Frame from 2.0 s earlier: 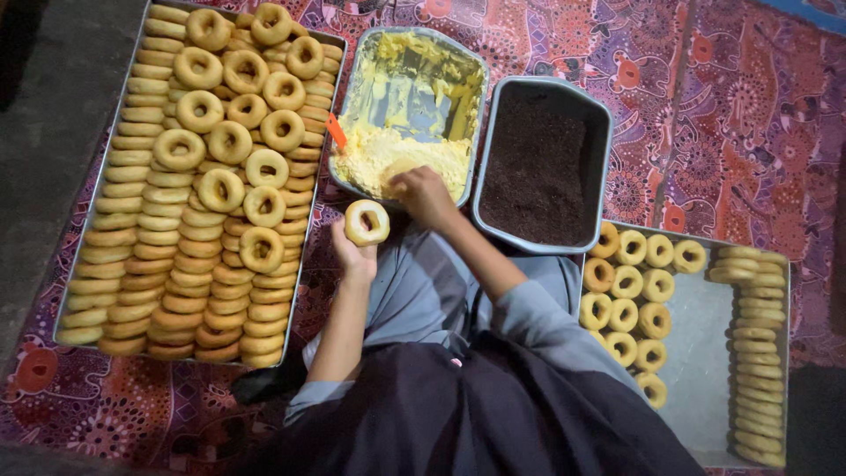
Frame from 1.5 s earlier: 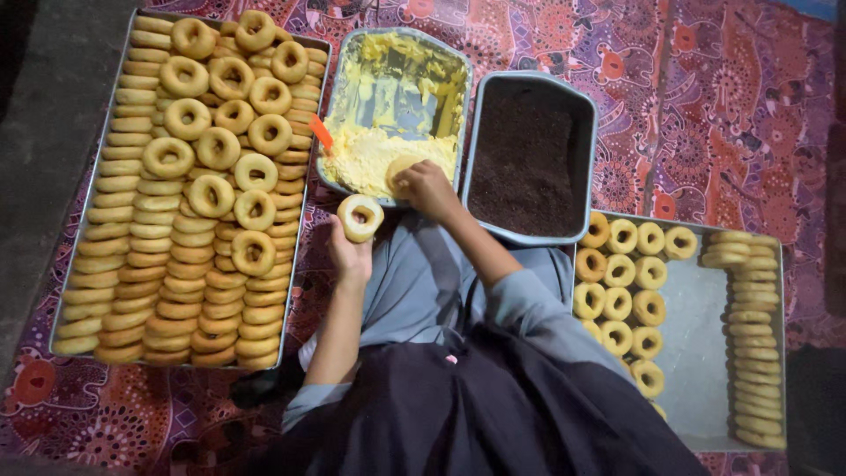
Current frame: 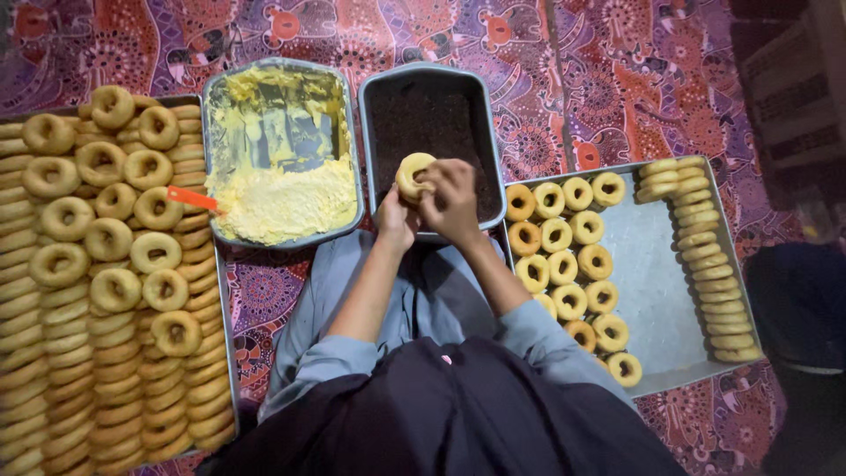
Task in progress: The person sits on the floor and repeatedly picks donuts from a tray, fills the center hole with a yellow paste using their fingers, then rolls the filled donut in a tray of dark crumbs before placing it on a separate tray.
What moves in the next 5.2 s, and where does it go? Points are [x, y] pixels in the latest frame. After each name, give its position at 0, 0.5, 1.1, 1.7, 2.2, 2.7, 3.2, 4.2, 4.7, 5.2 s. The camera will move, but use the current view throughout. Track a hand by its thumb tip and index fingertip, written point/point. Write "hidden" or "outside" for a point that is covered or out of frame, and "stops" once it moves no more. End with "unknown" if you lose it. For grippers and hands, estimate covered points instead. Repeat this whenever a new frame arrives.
golden ring donut: [416, 175] [597, 217] [610, 218] stops
golden ring donut: [411, 189] [589, 225] hidden hidden hidden hidden hidden hidden hidden hidden
golden ring donut: [658, 180] [658, 180] [658, 180] [658, 180] [674, 194] [650, 176] [527, 201] [263, 276] [267, 258] [262, 259]
golden ring donut: [656, 193] [656, 193] [656, 193] [656, 188] [667, 201] [646, 178] [545, 188] [255, 215] [275, 205] [274, 204]
left hand: [395, 182]/[416, 172] [428, 184]/[416, 169] [411, 181]/[406, 168] [397, 181]/[393, 168] [418, 206]/[419, 195] [370, 216]/[375, 209] [464, 234]/[457, 219] [223, 287]/[242, 271] [223, 273]/[243, 248] [230, 279]/[244, 256]
right hand: [427, 191]/[426, 177] [604, 223]/[603, 220] [612, 215]/[613, 217] [655, 169]/[675, 177] [693, 185]/[693, 184] [658, 167]/[654, 173] [554, 199]/[556, 195] [257, 234]/[248, 224] [269, 224]/[266, 220] [270, 222]/[263, 213]

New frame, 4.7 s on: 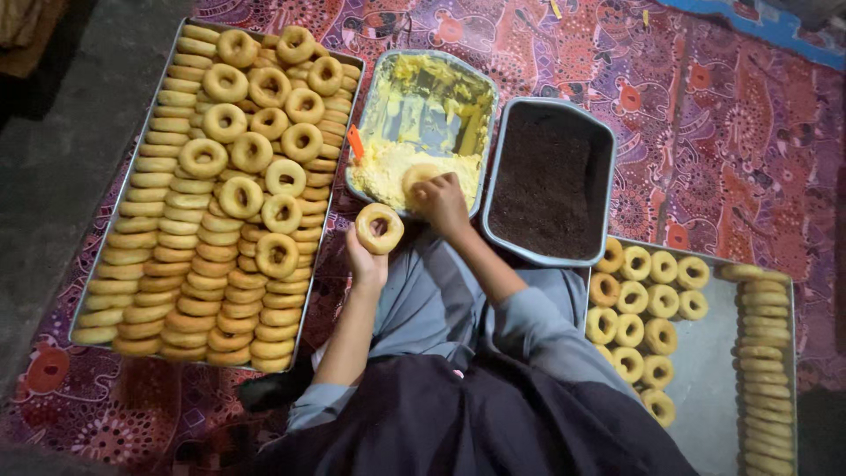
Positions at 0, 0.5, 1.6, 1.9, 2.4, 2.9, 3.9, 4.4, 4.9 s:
golden ring donut: [378, 227] [374, 228] [394, 232] [480, 227] [513, 201] [544, 203] [685, 333] stops
golden ring donut: [422, 184] [424, 183] [414, 221] [548, 228] [574, 221] [549, 214] hidden hidden hidden
golden ring donut: outside outside outside outside outside outside outside [772, 451] [596, 304]
golden ring donut: [768, 465] [768, 465] [768, 465] [768, 465] [768, 465] [768, 465] [768, 465] [774, 438] [585, 304]
left hand: [345, 225]/[369, 210] [350, 233]/[367, 217] [373, 222]/[394, 210] [474, 211]/[483, 213] [519, 201]/[515, 201] [526, 202]/[539, 198] [530, 215]/[522, 198] [519, 207]/[512, 191] [591, 268]/[599, 270]
right hand: [413, 197]/[413, 193] [417, 196]/[415, 186] [425, 245]/[419, 230] [541, 228]/[546, 221] [589, 228]/[586, 215] [581, 212]/[594, 198] [731, 351]/[733, 354] [784, 436]/[808, 455] [630, 318]/[639, 309]

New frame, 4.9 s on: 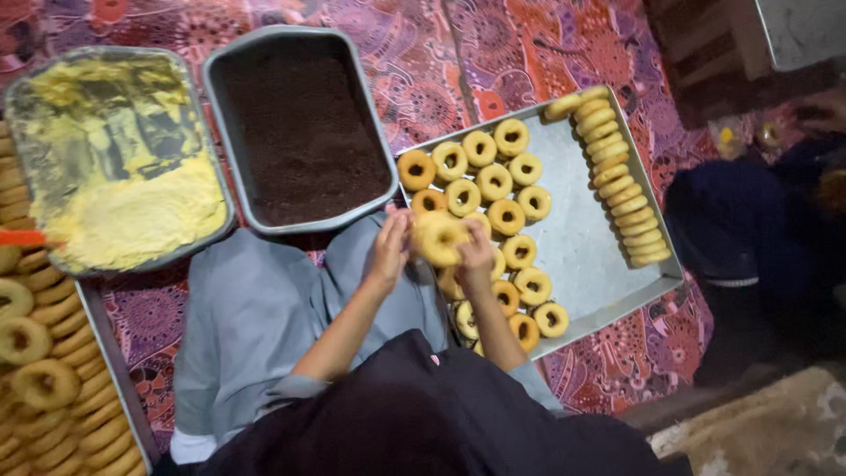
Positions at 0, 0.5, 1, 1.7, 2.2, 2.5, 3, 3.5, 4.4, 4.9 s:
golden ring donut: [439, 238] [270, 263] [162, 277] [187, 225] [185, 239] [286, 195] [370, 183] [337, 181] hidden hidden
golden ring donut: [430, 243] [259, 278] [184, 294] [187, 281] [182, 289] [248, 254] [318, 172] [339, 163] [554, 252] [554, 252]
golden ring donut: [650, 258] [650, 258] [650, 258] [650, 258] [650, 258] [650, 258] [650, 258] [650, 258] [650, 258] [646, 275]
left hand: [395, 219]/[407, 214] [219, 277]/[246, 256] [130, 314]/[149, 288] [136, 307]/[153, 282] [126, 305]/[149, 277] [199, 259]/[222, 240] [306, 180]/[305, 179] [309, 176]/[322, 165] [295, 203]/[282, 190] [243, 217]/[236, 208]
right hand: [458, 245]/[459, 234] [259, 304]/[243, 281] [152, 297]/[135, 288] [168, 260]/[146, 252] [172, 267]/[154, 258] [269, 216]/[267, 202] [375, 180]/[367, 169] [341, 171]/[355, 142] [606, 238]/[614, 240] [671, 269]/[675, 274]

